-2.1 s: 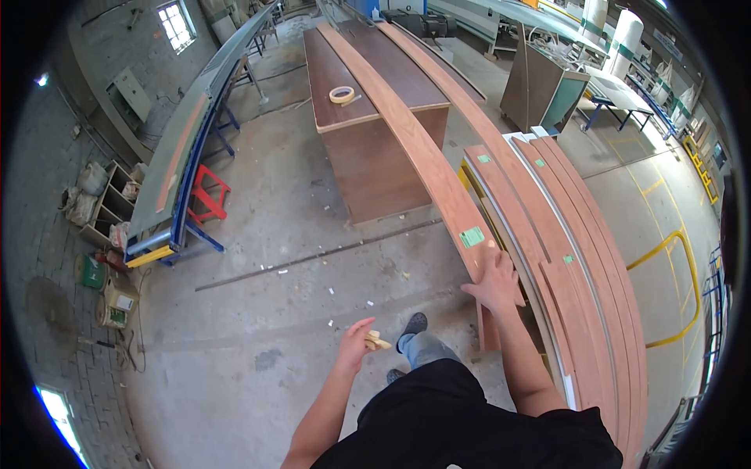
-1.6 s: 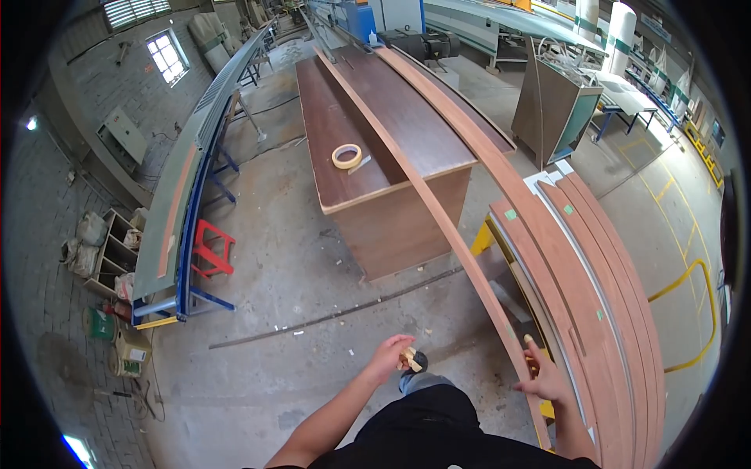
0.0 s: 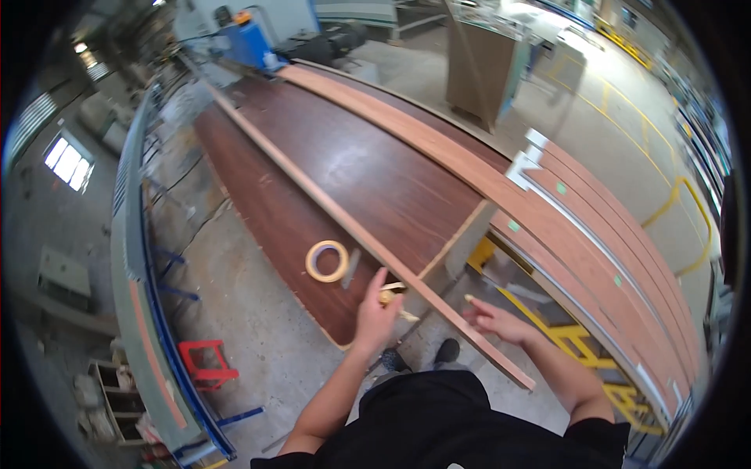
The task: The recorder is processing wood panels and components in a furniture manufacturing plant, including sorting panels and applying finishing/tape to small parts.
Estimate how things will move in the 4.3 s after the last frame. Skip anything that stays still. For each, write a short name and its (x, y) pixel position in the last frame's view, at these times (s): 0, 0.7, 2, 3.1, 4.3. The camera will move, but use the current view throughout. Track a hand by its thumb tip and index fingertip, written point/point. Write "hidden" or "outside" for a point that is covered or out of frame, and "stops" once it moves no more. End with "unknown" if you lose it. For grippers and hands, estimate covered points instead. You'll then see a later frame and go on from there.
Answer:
long reddish veneered plank: (475, 174) (488, 193) (476, 211) (477, 298) (210, 466)
crumpled wad of masking tape: (390, 297) (345, 345) (447, 343) (487, 437) outside
left hand: (399, 299)/(384, 270) (327, 317)/(349, 322) (461, 287)/(466, 276) (526, 410)/(526, 390) outside
right hand: (474, 322)/(471, 296) (556, 224)/(558, 225) (588, 306)/(584, 311) (610, 462)/outside outside

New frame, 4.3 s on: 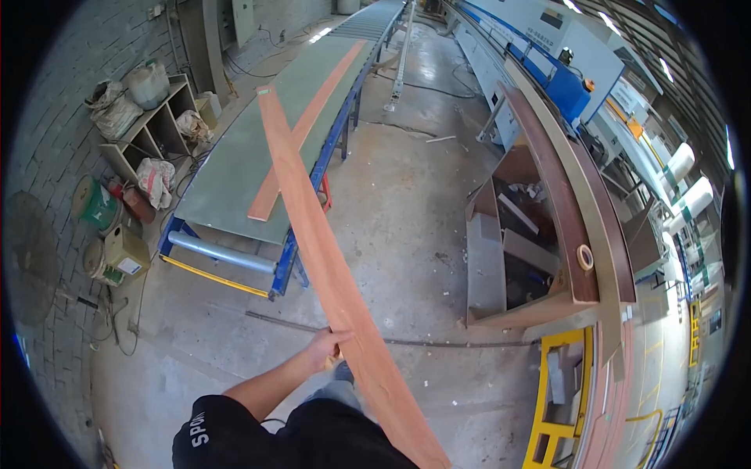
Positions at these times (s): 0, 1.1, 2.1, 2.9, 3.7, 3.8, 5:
long reddish veneered plank: (334, 287) (225, 183) (256, 136) stops
crumpled wad of masking tape: (332, 361) (211, 218) hidden (267, 343) hidden hidden hidden
left hand: (350, 333)/(356, 328) (228, 206)/(235, 213) (196, 216)/(197, 220) (276, 336)/(285, 359) (247, 227)/(240, 230) stops
right hand: outside outside (209, 279)/(226, 290) (257, 340)/(275, 336) (384, 415)/(391, 413) (415, 384)/(421, 382) (441, 314)/(444, 316)

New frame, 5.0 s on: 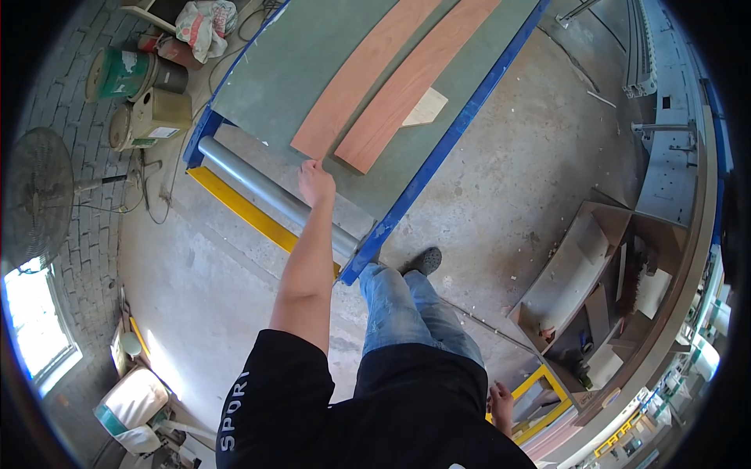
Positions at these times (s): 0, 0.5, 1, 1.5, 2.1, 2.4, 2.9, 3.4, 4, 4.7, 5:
crumpled wad of masking tape: hidden hidden hidden hidden (536, 417) (558, 410) (596, 395) (627, 378) hidden hidden hidden
left hand: (319, 162)/(317, 165) (328, 165)/(319, 157) (402, 248)/(404, 245) (465, 301)/(467, 291) (515, 273)/(511, 270) (560, 285)/(556, 280) (627, 362)/(629, 361) (626, 372)/(626, 371) (634, 358)/(636, 358) stops
right hand: (492, 388)/(494, 382) (476, 393)/(480, 387) (471, 384)/(476, 377) (490, 432)/(487, 413) (542, 419)/(545, 418) (591, 404)/(596, 405) (626, 373)/(631, 373) (630, 382)/(631, 384) unknown

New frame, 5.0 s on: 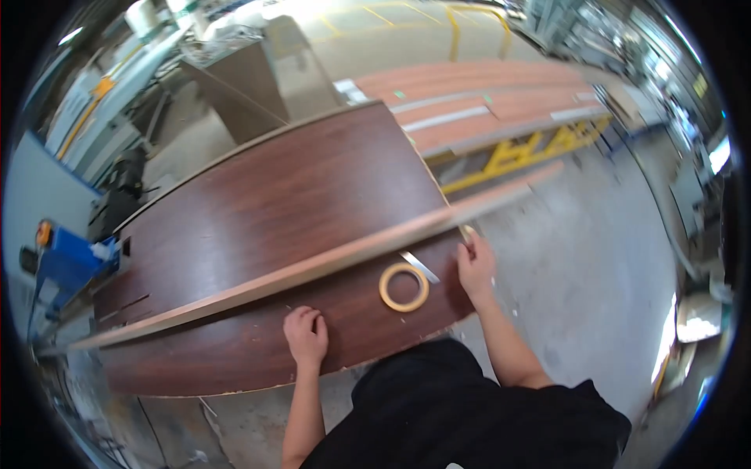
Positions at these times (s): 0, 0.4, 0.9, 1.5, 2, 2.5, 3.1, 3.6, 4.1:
long veneered plank with green label and mitred end: (282, 279) (282, 279) (282, 279) (282, 279) (496, 194) (486, 207) (488, 206) stops
flat metal knife blade: (420, 267) (428, 264) (466, 248) (515, 258) (563, 197) (568, 163) (565, 169) stops
left hand: (320, 318)/(317, 314) (321, 319)/(318, 314) (319, 320)/(316, 314) (512, 260)/(508, 255) (522, 196)/(519, 179) (520, 193)/(510, 186) (516, 193)/(507, 184) stops
right hand: (461, 247)/(468, 233) (443, 272)/(456, 246) (466, 259)/(480, 237) (519, 267)/(513, 249) (559, 200)/(559, 200) (562, 167)/(557, 165) (559, 172)/(552, 171) stops

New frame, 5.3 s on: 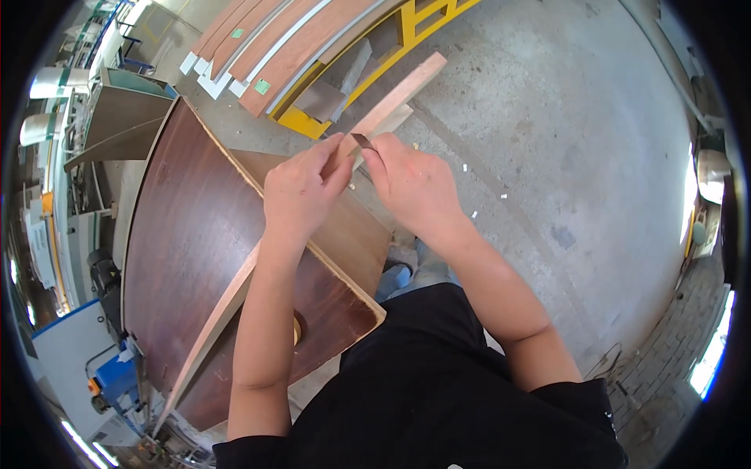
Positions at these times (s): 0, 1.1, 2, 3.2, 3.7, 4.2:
small angled wood piece: (413, 82) (417, 81) (425, 82) (451, 100) (482, 205) (466, 226)
flat metal knife blade: (364, 143) hidden (451, 25) (495, 41) (515, 144) (479, 151)
left hand: (344, 158)/(336, 135) (355, 155)/(340, 155) (354, 161)/(345, 141) (349, 163)/(358, 142) (348, 167)/(348, 132) (352, 161)/(342, 146)
right hand: (371, 156)/(378, 149) (431, 199)/(436, 196) (453, 33)/(443, 39) (491, 45)/(481, 53) (512, 148)/(505, 155) (480, 160)/(474, 170)

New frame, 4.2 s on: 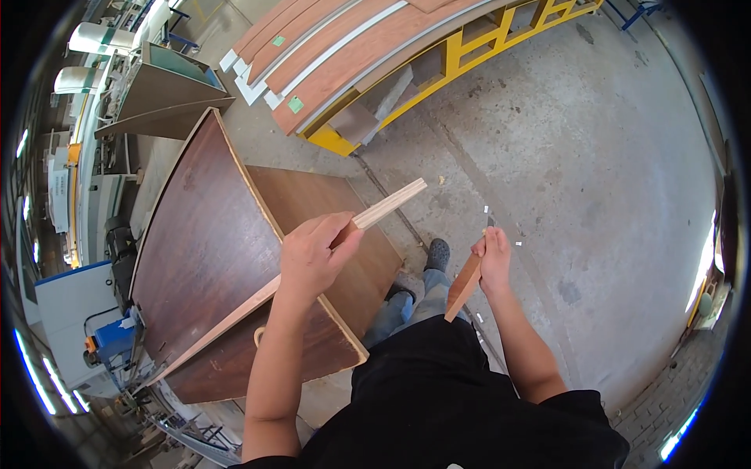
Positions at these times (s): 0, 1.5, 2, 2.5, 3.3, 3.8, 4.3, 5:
long veneered plank with green label and mitred end: (238, 314) (206, 344) stops
small angled wood piece: (464, 287) (352, 422) (342, 453) (326, 449) (326, 454) (326, 460) outside (309, 464)
flat metal knife blade: (490, 223) (360, 361) (296, 377) (304, 377) stops
left hand: (357, 233)/(350, 217) (343, 432)/(338, 418) (349, 458)/(335, 451) (317, 454)/(308, 441) (305, 450)/(305, 436) (309, 456)/(305, 438) (333, 462)/(318, 463) (326, 459)/(318, 461)
right hand: (491, 228)/(483, 236) (359, 358)/(362, 357) (310, 384)/(305, 370) (338, 445)/(333, 441) (352, 461)/(341, 456) (362, 466)/(350, 468) outside/(305, 463) outside

